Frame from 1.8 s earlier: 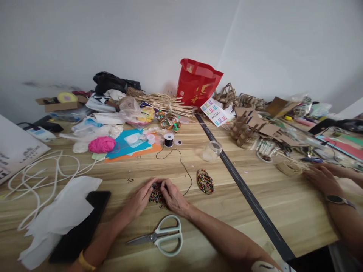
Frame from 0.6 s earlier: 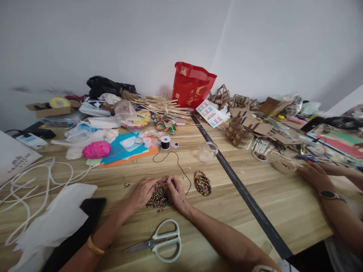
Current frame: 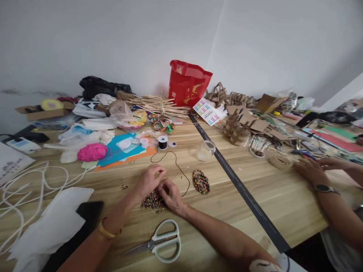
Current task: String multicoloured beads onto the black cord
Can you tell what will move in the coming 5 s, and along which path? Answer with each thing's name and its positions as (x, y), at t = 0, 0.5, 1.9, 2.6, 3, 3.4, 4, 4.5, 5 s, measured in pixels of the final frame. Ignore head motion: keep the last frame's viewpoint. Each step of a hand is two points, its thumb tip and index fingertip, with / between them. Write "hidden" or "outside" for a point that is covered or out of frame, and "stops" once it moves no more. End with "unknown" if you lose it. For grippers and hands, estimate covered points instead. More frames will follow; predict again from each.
black cord: (181, 171) (182, 172) (175, 170) (182, 176) stops
left hand: (164, 171)/(166, 174) (180, 177)/(182, 179) (128, 185)/(128, 188) (150, 199)/(153, 199) (162, 210)/(159, 219) (160, 212)/(155, 222) (159, 213)/(158, 220) (161, 215)/(162, 222) (161, 215)/(161, 222)
right hand: (161, 188)/(160, 190) (160, 188)/(159, 191) (173, 171)/(175, 173) (168, 201)/(170, 202) (161, 212)/(163, 211) (173, 193)/(172, 191) (161, 216)/(163, 215) (163, 217)/(163, 220) (163, 217)/(163, 219)

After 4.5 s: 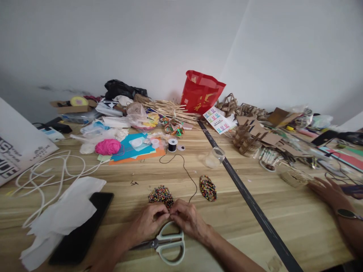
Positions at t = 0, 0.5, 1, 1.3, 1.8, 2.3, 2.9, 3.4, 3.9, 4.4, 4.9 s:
left hand: (169, 214)/(168, 221) (168, 213)/(168, 221) (163, 205)/(162, 211) (161, 211)/(163, 215) (163, 213)/(165, 214) (163, 211)/(164, 214) (161, 210)/(162, 214) (160, 210)/(162, 215) (160, 212)/(164, 215) (166, 217)/(166, 215) (166, 214)/(167, 215)
right hand: (171, 216)/(170, 219) (170, 215)/(170, 218) (175, 205)/(174, 209) (175, 204)/(175, 205) (175, 206)/(175, 205) (175, 205)/(175, 206) (175, 205)/(175, 207) (175, 206)/(175, 207) (175, 206)/(175, 207) (173, 212)/(174, 214) (173, 212)/(174, 214)

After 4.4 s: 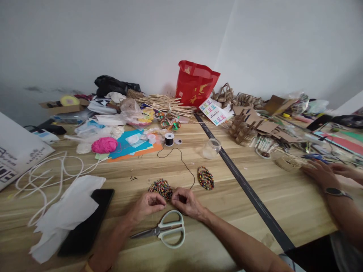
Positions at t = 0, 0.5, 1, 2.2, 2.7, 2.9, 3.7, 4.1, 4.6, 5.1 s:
right hand: (172, 203)/(173, 204) (172, 203)/(173, 204) (172, 201)/(173, 202) (174, 194)/(176, 196) (171, 203)/(173, 205) stops

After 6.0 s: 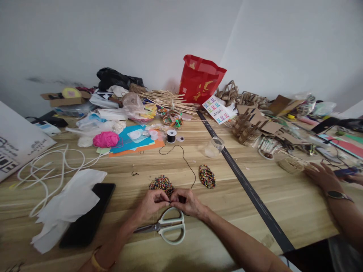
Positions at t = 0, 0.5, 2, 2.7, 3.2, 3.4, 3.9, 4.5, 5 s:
black cord: (192, 170) (192, 170) (192, 170) (195, 176) (195, 178) (196, 178) stops
small dark bead: (170, 202) (170, 202) (170, 201) (178, 207) (177, 207) (179, 205) (180, 203) hidden hidden
left hand: (170, 204)/(168, 204) (170, 203)/(170, 204) (169, 200)/(168, 204) (165, 202)/(164, 205) (163, 203)/(160, 203) (162, 202)/(158, 202) (161, 202)/(158, 204) (163, 201)/(162, 203) (164, 201)/(162, 203)
right hand: (171, 206)/(171, 205) (171, 204)/(171, 204) (173, 205)/(173, 204) (182, 191)/(186, 193) (191, 208)/(189, 209) (190, 205)/(189, 207) (184, 198)/(183, 198) (163, 204)/(164, 202) (167, 200)/(166, 203)

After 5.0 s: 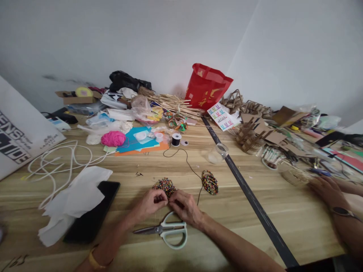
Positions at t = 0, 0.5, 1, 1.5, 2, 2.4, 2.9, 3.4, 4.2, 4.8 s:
left hand: (168, 203)/(166, 205) (170, 202)/(167, 205) (169, 200)/(168, 203) (166, 195)/(167, 197) (168, 199)/(170, 202) (168, 197)/(169, 200) (165, 197)/(167, 201) (167, 197)/(168, 196) (168, 200)/(169, 200) (170, 201)/(170, 201)
right hand: (171, 203)/(170, 206) (172, 203)/(170, 205) (172, 201)/(171, 205) (178, 191)/(177, 194) (178, 189)/(178, 192) (178, 189)/(179, 191) (177, 190)/(178, 191) (175, 198)/(174, 200) (173, 202)/(174, 203) (173, 202)/(173, 204)

